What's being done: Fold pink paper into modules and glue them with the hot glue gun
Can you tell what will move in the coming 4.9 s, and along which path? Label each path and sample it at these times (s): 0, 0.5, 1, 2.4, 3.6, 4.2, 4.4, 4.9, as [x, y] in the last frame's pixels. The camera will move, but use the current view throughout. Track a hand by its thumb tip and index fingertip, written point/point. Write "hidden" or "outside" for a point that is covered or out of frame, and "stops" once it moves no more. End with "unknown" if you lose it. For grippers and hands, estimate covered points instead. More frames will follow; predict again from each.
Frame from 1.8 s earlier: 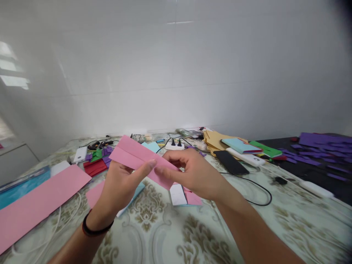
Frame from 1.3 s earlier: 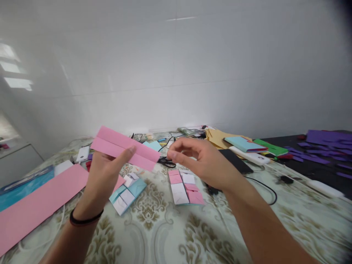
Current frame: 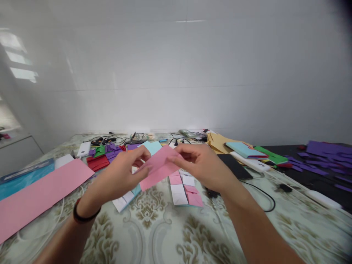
folded pink paper strip: [158, 167] [156, 162] [160, 168] [160, 170] [158, 180] [154, 182] [151, 175] [155, 175]
left hand: [149, 166]/[147, 166] [144, 154]/[145, 155] [143, 162]/[158, 156] [161, 167]/[163, 172] [163, 162]/[170, 163] [159, 164]/[163, 166] [158, 160]/[161, 169] [159, 159]/[165, 175]
right hand: [167, 156]/[171, 164] [169, 155]/[164, 153] [175, 151]/[163, 153] [164, 163]/[163, 158] [161, 167]/[167, 165] [157, 172]/[163, 167] [155, 171]/[160, 164] [156, 161]/[164, 161]

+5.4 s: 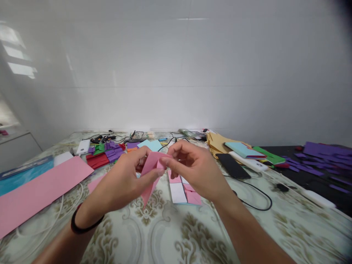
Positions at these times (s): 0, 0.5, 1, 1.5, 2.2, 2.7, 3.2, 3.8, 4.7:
folded pink paper strip: [152, 173] [151, 177] [153, 176] [154, 179] [159, 186] [154, 172] [154, 168] [148, 158] [141, 147]
left hand: [162, 166]/[159, 169] [163, 162]/[163, 156] [163, 161]/[166, 167] [163, 160]/[164, 172] [162, 166]/[162, 179] [158, 159]/[160, 165] [159, 156]/[158, 164] [155, 152]/[152, 160] [152, 154]/[151, 158]
right hand: [158, 159]/[168, 162] [160, 162]/[163, 165] [157, 165]/[168, 169] [162, 155]/[164, 162] [163, 153]/[170, 164] [153, 165]/[166, 170] [153, 164]/[166, 172] [152, 167]/[164, 177] [155, 165]/[159, 171]

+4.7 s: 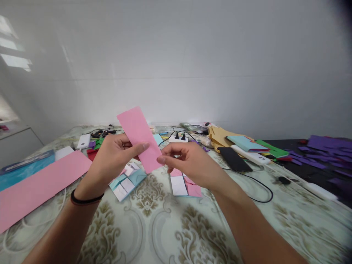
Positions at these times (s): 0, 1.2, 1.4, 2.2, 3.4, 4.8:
folded pink paper strip: [141, 139] [152, 155] [157, 155] [156, 163] [157, 159] [158, 143]
left hand: [153, 146]/[151, 151] [152, 143]/[149, 140] [152, 148]/[146, 148] [153, 153]/[153, 160] [144, 155]/[145, 157] [142, 133]/[146, 135]
right hand: [156, 159]/[160, 164] [162, 150]/[164, 160] [163, 149]/[163, 154] [168, 158]/[168, 161] [171, 156]/[172, 159] [167, 149]/[159, 142]

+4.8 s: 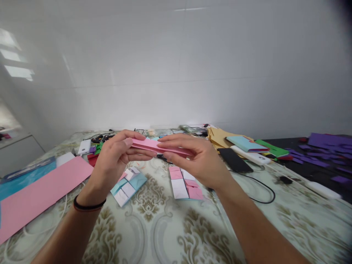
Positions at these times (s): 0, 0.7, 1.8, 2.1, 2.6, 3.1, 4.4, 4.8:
folded pink paper strip: [156, 147] [151, 146] [162, 157] [163, 154] [161, 156] [155, 191] [161, 247] [165, 237]
left hand: [139, 139]/[144, 140] [153, 147]/[152, 148] [161, 163]/[162, 175] [160, 161]/[158, 176] [166, 162]/[162, 179] [149, 192]/[145, 200] [165, 237]/[157, 258] [167, 234]/[169, 263]
right hand: [164, 152]/[156, 146] [156, 156]/[159, 159] [159, 158]/[163, 170] [160, 157]/[168, 169] [158, 157]/[160, 167] [170, 188]/[176, 193] [158, 232]/[167, 238] [164, 219]/[170, 229]

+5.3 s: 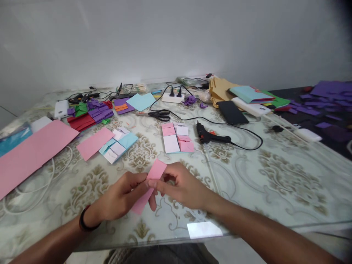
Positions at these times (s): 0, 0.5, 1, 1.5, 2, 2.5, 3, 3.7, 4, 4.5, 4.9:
folded pink paper strip: [149, 187] [145, 186] [158, 161] [148, 179] [149, 182] [149, 193] [157, 205] [147, 184] [147, 187] stops
right hand: [146, 185]/[156, 196] [161, 158]/[167, 163] [164, 152]/[172, 162] [150, 172]/[155, 175] [149, 172]/[150, 173] [147, 180]/[150, 176] [159, 171]/[151, 171] [148, 176]/[150, 176] [148, 175]/[157, 179] [149, 173]/[156, 180] [146, 177]/[156, 182]

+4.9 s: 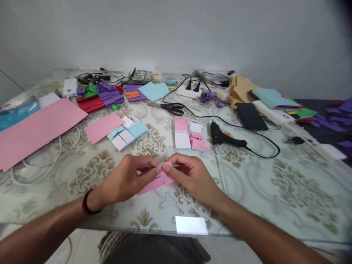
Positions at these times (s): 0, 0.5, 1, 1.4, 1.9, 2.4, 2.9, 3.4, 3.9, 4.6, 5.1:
folded pink paper strip: [156, 179] [159, 177] [152, 179] [153, 173] [152, 174] [154, 179] [155, 184] [158, 185] [158, 186] [166, 175] [164, 176]
left hand: [162, 168]/[161, 178] [161, 173]/[151, 182] [158, 168]/[140, 173] [158, 163]/[141, 172] [158, 165]/[144, 175] [159, 168]/[141, 177] [160, 174]/[145, 181] [161, 175]/[147, 185] [161, 169]/[149, 184] [158, 164]/[155, 172] [159, 168]/[160, 173]
right hand: [159, 168]/[167, 174] [163, 163]/[165, 171] [158, 166]/[167, 174] [159, 164]/[167, 174] [160, 163]/[168, 172] [165, 161]/[168, 168] [163, 166]/[166, 170] [162, 169]/[164, 172] [164, 173]/[171, 177] [167, 163]/[170, 166] [165, 172]/[165, 173]

